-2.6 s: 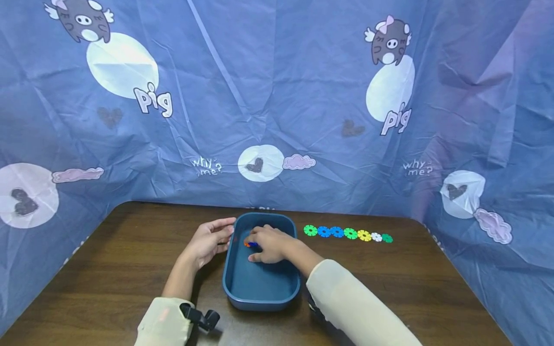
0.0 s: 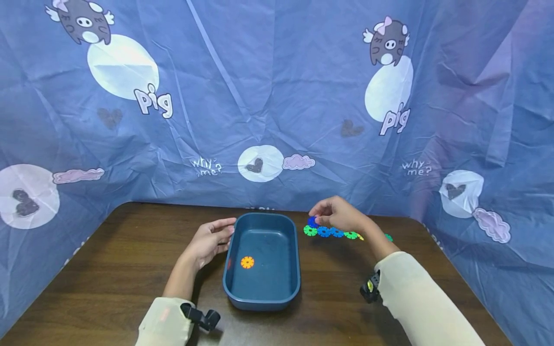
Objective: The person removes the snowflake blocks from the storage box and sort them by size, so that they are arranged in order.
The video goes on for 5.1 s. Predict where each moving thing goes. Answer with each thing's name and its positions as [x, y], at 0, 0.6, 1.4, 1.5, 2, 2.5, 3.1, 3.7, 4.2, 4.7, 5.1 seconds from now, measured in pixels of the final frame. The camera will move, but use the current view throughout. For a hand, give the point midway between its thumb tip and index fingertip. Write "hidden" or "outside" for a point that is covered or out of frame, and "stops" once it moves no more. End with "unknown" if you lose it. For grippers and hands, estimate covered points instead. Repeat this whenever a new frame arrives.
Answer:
dark blue snowflake block: [313, 222] [356, 220] [394, 233] [395, 234] stops
right hand: [309, 216] [351, 214] [391, 229] [392, 230] [394, 232] [394, 233] [381, 219] [333, 212] [291, 219] [259, 237] [245, 254]

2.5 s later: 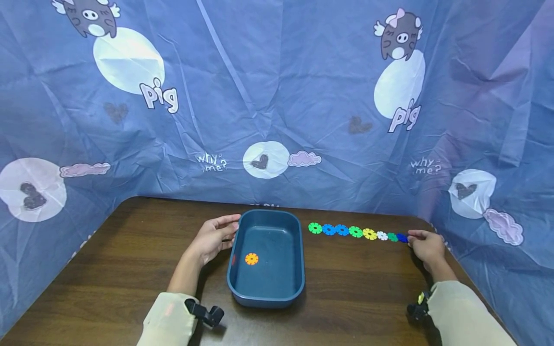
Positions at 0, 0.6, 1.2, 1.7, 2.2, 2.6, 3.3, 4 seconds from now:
right hand: [401, 232] [388, 218] [338, 210] [296, 216] [264, 235] [249, 251] stops

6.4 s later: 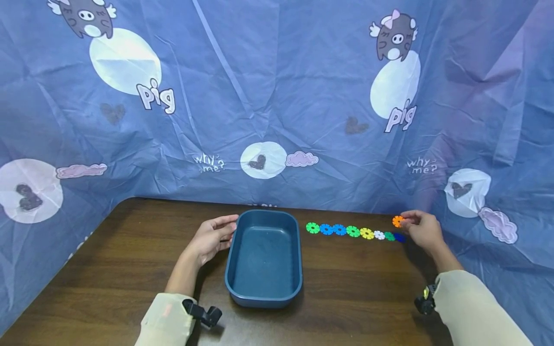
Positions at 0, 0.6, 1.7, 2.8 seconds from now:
orange snowflake block: [398, 221] [412, 233] [407, 235] [408, 237]
right hand: [393, 218] [407, 233] [400, 233] [403, 233]

